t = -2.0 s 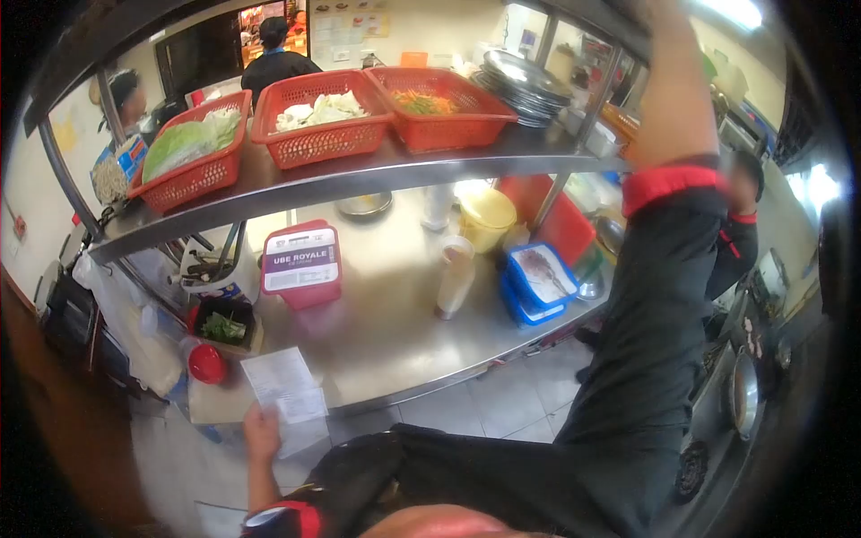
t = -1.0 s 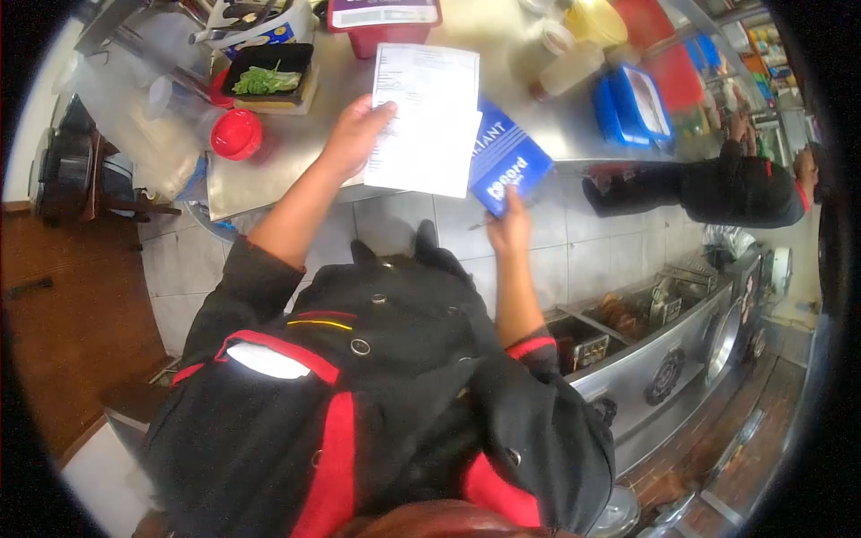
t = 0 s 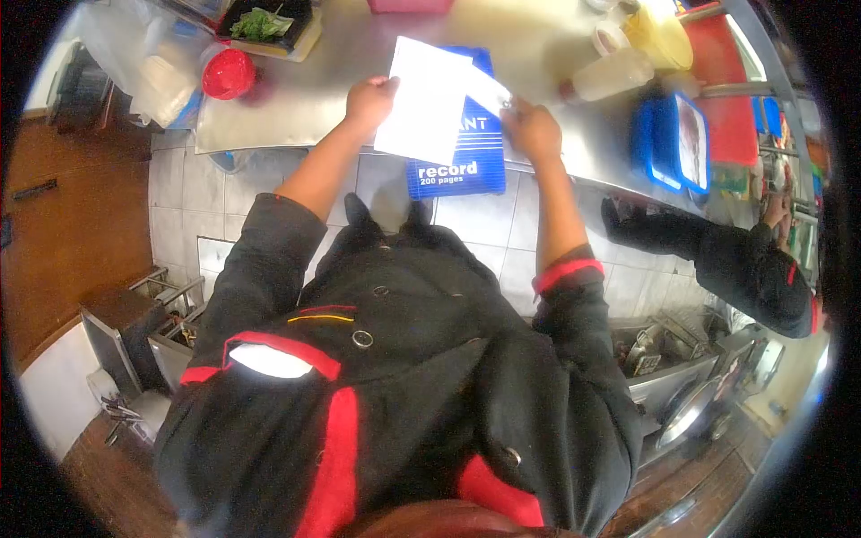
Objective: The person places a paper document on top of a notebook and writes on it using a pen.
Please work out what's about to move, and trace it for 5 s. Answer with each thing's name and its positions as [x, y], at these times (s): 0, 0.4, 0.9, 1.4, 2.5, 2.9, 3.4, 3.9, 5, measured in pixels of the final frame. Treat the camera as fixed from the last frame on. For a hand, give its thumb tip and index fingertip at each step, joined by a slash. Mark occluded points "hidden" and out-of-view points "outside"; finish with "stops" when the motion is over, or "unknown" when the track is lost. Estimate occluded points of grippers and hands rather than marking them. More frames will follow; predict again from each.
white paper document: [425, 101] [429, 96] [430, 96] [433, 97] [449, 100] [445, 99] stops
pen: [510, 105] [493, 106] [508, 73] [533, 130] [491, 134] [497, 141] [473, 140] stops
left hand: [399, 83]/[395, 91] [395, 77]/[386, 73] [403, 95]/[413, 71] [432, 99]/[444, 72] [423, 96]/[437, 66] [424, 98]/[437, 69] stops
right hand: [502, 113]/[514, 100] [486, 110]/[496, 94] [497, 73]/[507, 61] [519, 106]/[511, 104] [468, 121]/[470, 116] [457, 125]/[459, 121] [446, 126]/[449, 124] stops

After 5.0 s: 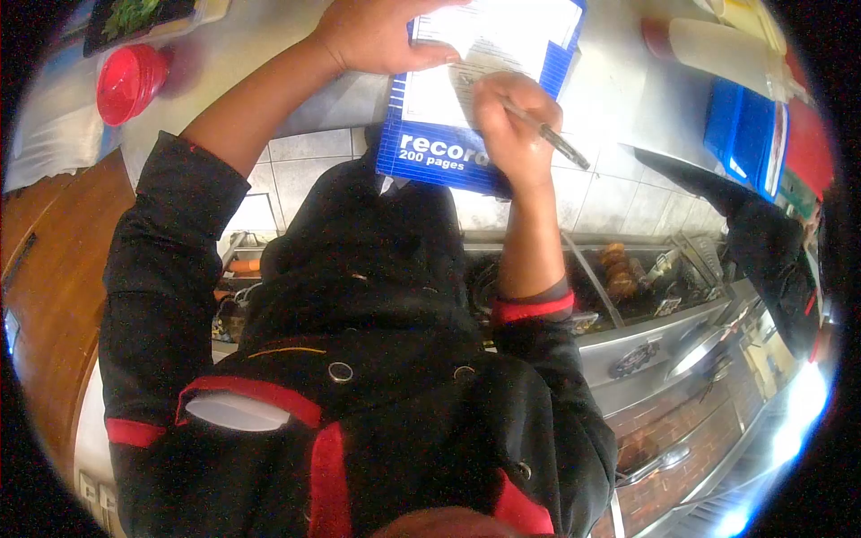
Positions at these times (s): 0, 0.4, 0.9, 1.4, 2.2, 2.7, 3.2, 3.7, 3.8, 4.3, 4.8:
pen: [535, 125] [538, 127] [540, 126] [543, 126] [545, 127] [572, 127] [554, 129] [554, 129] [557, 130] stops
right hand: [476, 92]/[480, 88] [480, 92]/[482, 87] [479, 90]/[484, 87] [484, 90]/[486, 94] [491, 93]/[492, 91] [507, 92]/[510, 89] [497, 97]/[501, 93] [496, 96]/[500, 92] [498, 97]/[501, 92] [502, 98]/[503, 96] [503, 96]/[506, 99]

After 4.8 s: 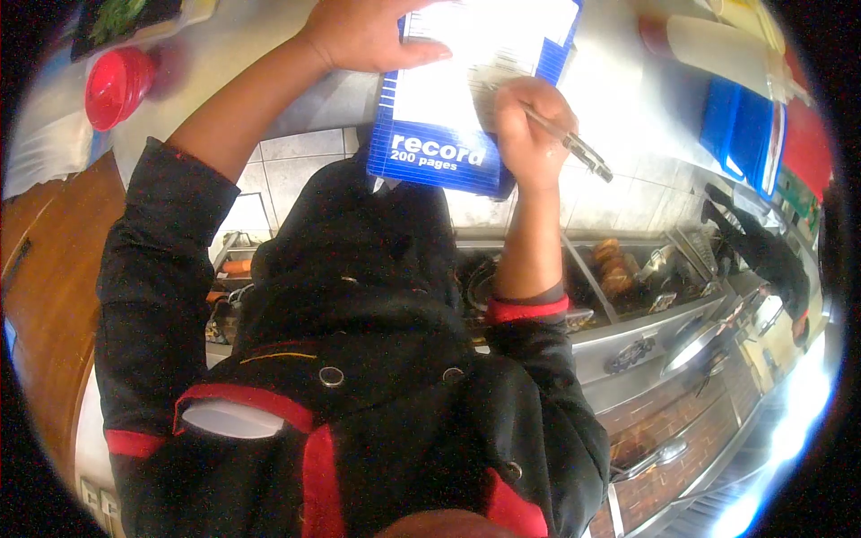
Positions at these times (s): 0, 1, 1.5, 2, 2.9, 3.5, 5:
pen: [557, 132] [570, 130] [579, 147] [575, 149] [575, 148] [571, 154] [573, 156]
right hand: [498, 95]/[501, 98] [515, 96]/[517, 98] [534, 100]/[539, 94] [526, 101]/[529, 102] [526, 100]/[527, 111] [533, 106]/[541, 102] [530, 107]/[534, 108]

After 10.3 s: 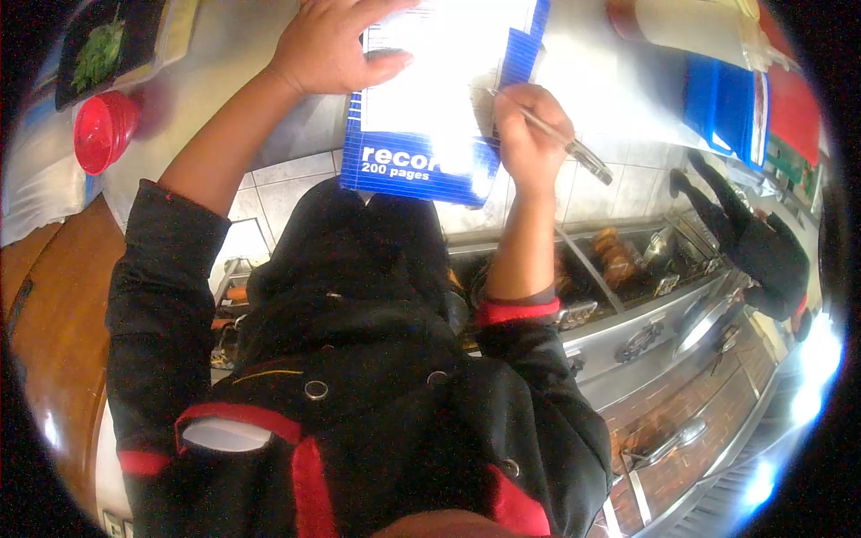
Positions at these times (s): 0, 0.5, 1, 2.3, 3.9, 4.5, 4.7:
white paper document: [435, 59] [436, 60] [435, 59] hidden hidden [429, 44] [424, 39]
pen: [556, 136] [555, 134] [554, 134] [563, 137] [506, 142] [516, 40] [530, 31]
right hand: [498, 100]/[503, 99] [499, 99]/[502, 97] [499, 97]/[501, 96] [506, 99]/[505, 97] [440, 109]/[446, 101] [469, 6]/outside [479, 12]/outside

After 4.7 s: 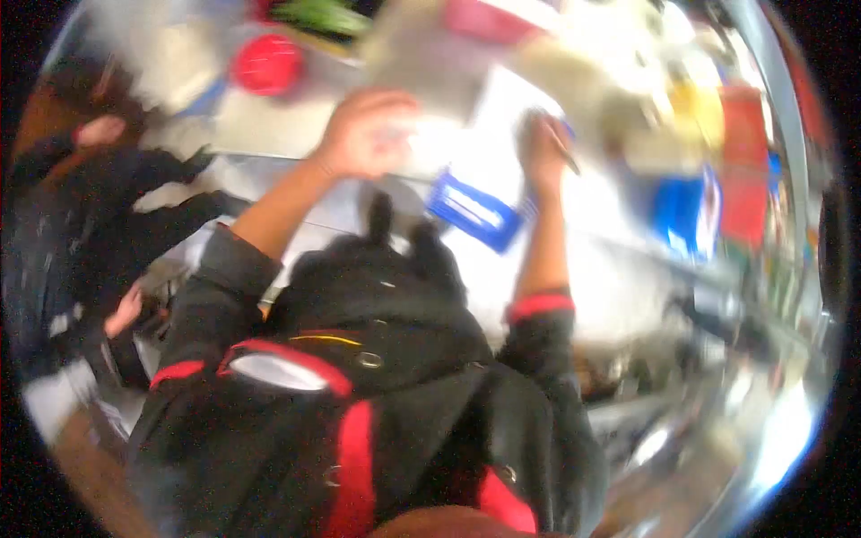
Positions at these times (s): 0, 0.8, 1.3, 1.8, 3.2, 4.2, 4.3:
pen: [560, 145] [568, 142] [572, 135] [585, 171] [531, 193] stops
right hand: [536, 128]/[535, 119] [535, 123]/[541, 112] [543, 116]/[544, 107] [556, 140]/[552, 131] [499, 166]/[501, 167] [506, 167]/[506, 170] [505, 167]/[506, 172]

